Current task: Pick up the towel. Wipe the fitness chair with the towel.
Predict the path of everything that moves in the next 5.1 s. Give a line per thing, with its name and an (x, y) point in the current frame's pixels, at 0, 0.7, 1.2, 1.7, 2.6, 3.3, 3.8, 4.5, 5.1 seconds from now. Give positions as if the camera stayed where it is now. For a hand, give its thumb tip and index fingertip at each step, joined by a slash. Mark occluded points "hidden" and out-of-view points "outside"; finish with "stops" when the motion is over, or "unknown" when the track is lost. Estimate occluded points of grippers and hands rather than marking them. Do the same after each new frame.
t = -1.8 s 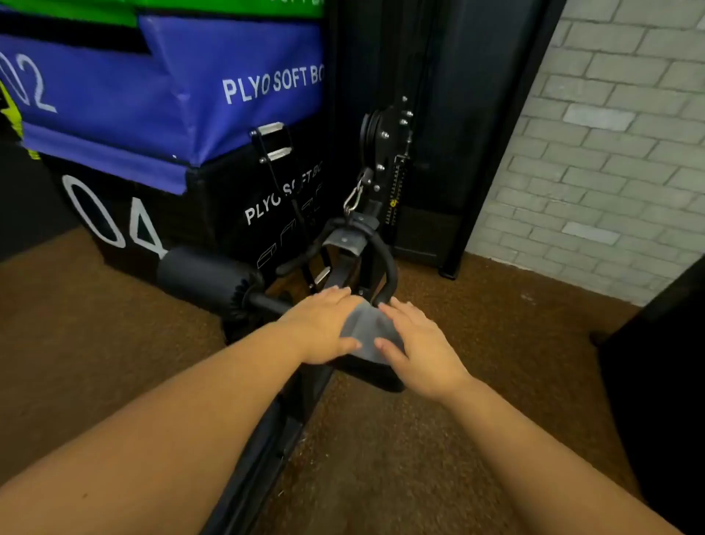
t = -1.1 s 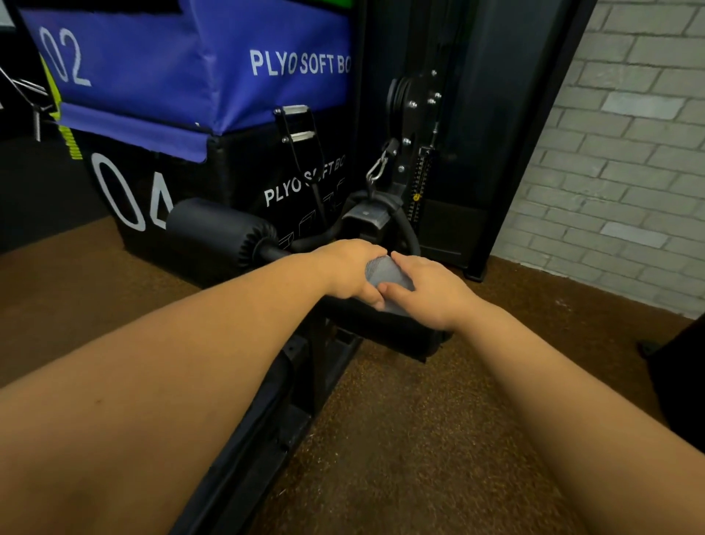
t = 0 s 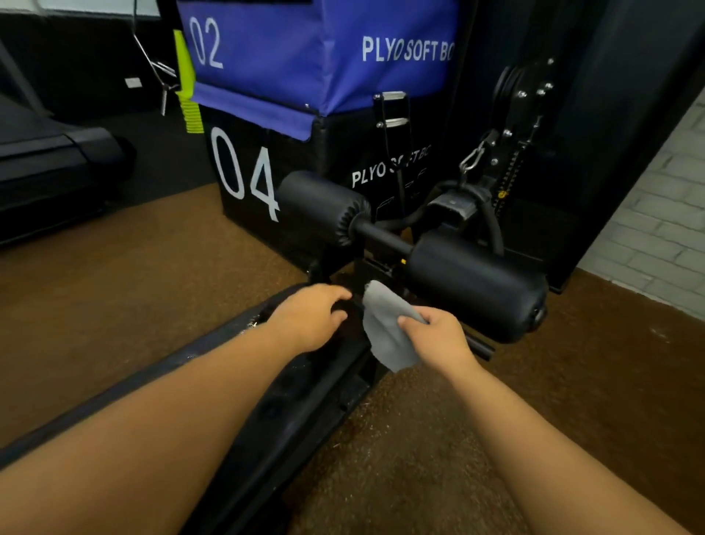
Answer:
small gray towel: (391, 325) (338, 300) (332, 308) (336, 319) (338, 324) (314, 287) (294, 289) (314, 320) (325, 335)
left hand: (345, 311)/(350, 288) (326, 345)/(295, 302) (327, 347)/(296, 301) (328, 347)/(295, 301) (328, 347)/(295, 300) (311, 373)/(250, 314) stops
right hand: (401, 316)/(393, 315) (335, 315)/(335, 289) (331, 326)/(319, 305) (342, 334)/(323, 318) (347, 337)/(329, 324) (323, 286)/(315, 275) (298, 288)/(288, 279) (325, 331)/(307, 321) (324, 353)/(308, 342)

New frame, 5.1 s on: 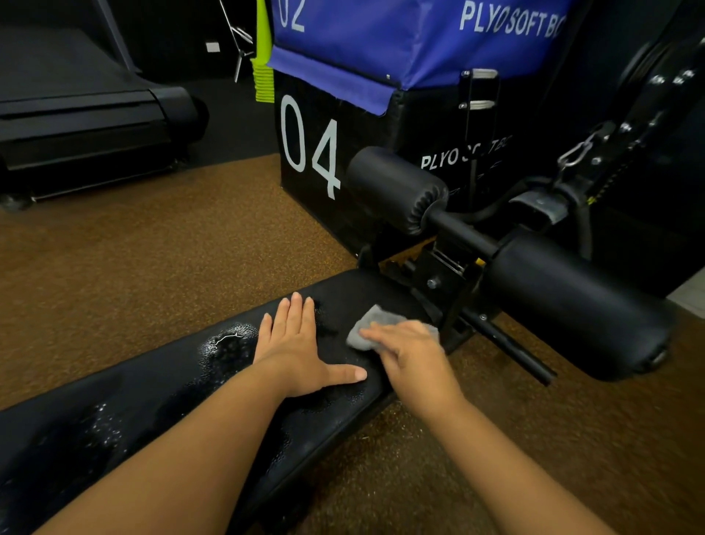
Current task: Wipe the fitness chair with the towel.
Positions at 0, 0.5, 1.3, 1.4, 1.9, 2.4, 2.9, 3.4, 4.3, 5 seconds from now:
small gray towel: (383, 329) (390, 351) (361, 309) (349, 325) (352, 334) (338, 321) (301, 310) (301, 317) (292, 313) (329, 349)
left hand: (366, 372)/(308, 294) (366, 374)/(309, 294) (365, 376)/(309, 294) (367, 375)/(309, 292) (362, 333)/(344, 293) (347, 325)/(344, 298) (288, 324)/(299, 285) (320, 318)/(300, 288) (297, 324)/(299, 302) (328, 369)/(337, 351)
right hand: (381, 348)/(364, 333) (397, 378)/(378, 361) (359, 323)/(340, 309) (347, 337)/(329, 327) (389, 298)/(378, 279) (379, 304)/(372, 295) (381, 303)/(371, 296) (375, 310)/(368, 292) stops

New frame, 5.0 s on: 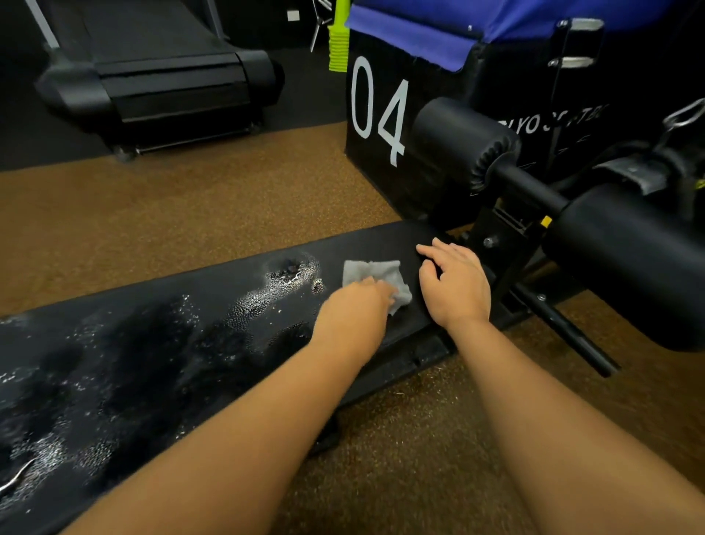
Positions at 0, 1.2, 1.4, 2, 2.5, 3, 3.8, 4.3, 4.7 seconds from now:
small gray towel: (377, 283) (368, 328) (360, 337) (363, 327) (334, 309) (308, 334) (299, 297) (291, 294) (278, 271)
left hand: (374, 300)/(384, 288) (354, 394)/(302, 280) (353, 393)/(302, 279) (351, 393)/(303, 282) (330, 389)/(291, 287) (332, 385)/(292, 286) (315, 382)/(266, 273) (313, 381)/(265, 274) (299, 360)/(236, 264)
right hand: (430, 257)/(422, 242) (344, 330)/(359, 281) (339, 348)/(340, 301) (367, 331)/(353, 310) (335, 325)/(324, 307) (310, 357)/(293, 339) (298, 312)/(287, 299) (293, 306)/(278, 297) (274, 274)/(269, 274)

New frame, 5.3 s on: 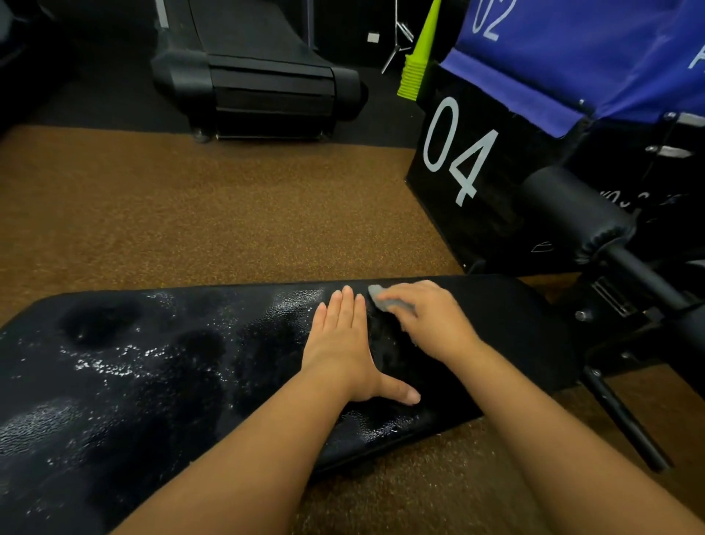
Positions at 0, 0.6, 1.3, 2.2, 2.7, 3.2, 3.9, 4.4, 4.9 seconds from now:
small gray towel: (386, 299) (394, 290) (420, 330) (406, 359) (406, 370) (417, 387) (402, 391) (362, 376) (388, 400)
left hand: (418, 399)/(359, 287) (418, 398)/(359, 287) (420, 400)/(360, 288) (433, 373)/(427, 328) (429, 379)/(428, 337) (432, 395)/(443, 349) (416, 402)/(434, 366) (373, 389)/(389, 358) (399, 469)/(416, 432)
right hand: (388, 302)/(375, 297) (398, 292)/(385, 283) (423, 332)/(409, 324) (434, 333)/(419, 319) (432, 340)/(418, 317) (434, 340)/(419, 316) (430, 345)/(412, 322) stops

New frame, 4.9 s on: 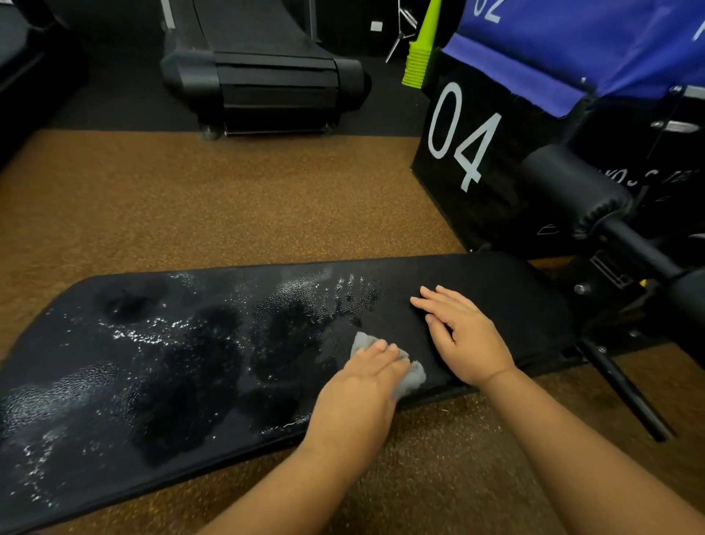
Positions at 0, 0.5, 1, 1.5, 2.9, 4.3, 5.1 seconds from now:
small gray towel: (390, 363) (374, 363) (369, 332) (370, 306) (364, 301) (319, 270) (308, 306)
left hand: (400, 421)/(415, 391) (379, 373)/(401, 336) (373, 332)/(391, 301) (371, 320)/(382, 285) (339, 349)/(289, 268) (338, 348)/(279, 265) (308, 378)/(246, 282)
right hand: (429, 315)/(412, 296) (428, 314)/(412, 296) (428, 316)/(412, 297) (428, 317)/(410, 299) (355, 319)/(351, 289) (328, 278)/(310, 266) (320, 317)/(299, 302)

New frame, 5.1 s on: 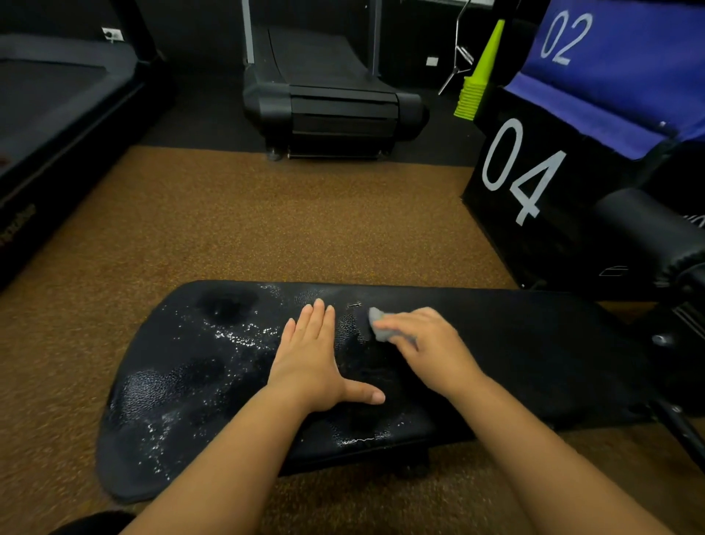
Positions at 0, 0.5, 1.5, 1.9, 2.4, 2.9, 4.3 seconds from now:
small gray towel: (384, 327) (376, 299) (384, 332) (390, 341) (373, 392) (405, 408) (353, 392)
left hand: (386, 396)/(329, 298) (385, 393)/(329, 296) (385, 395)/(329, 298) (389, 420)/(326, 311) (388, 439)/(331, 321) (390, 442)/(330, 321) (351, 478)/(324, 333)
right hand: (395, 338)/(377, 322) (389, 307)/(371, 300) (386, 344)/(370, 328) (394, 354)/(375, 338) (382, 414)/(361, 395) (416, 425)/(396, 405) (366, 416)/(345, 396)

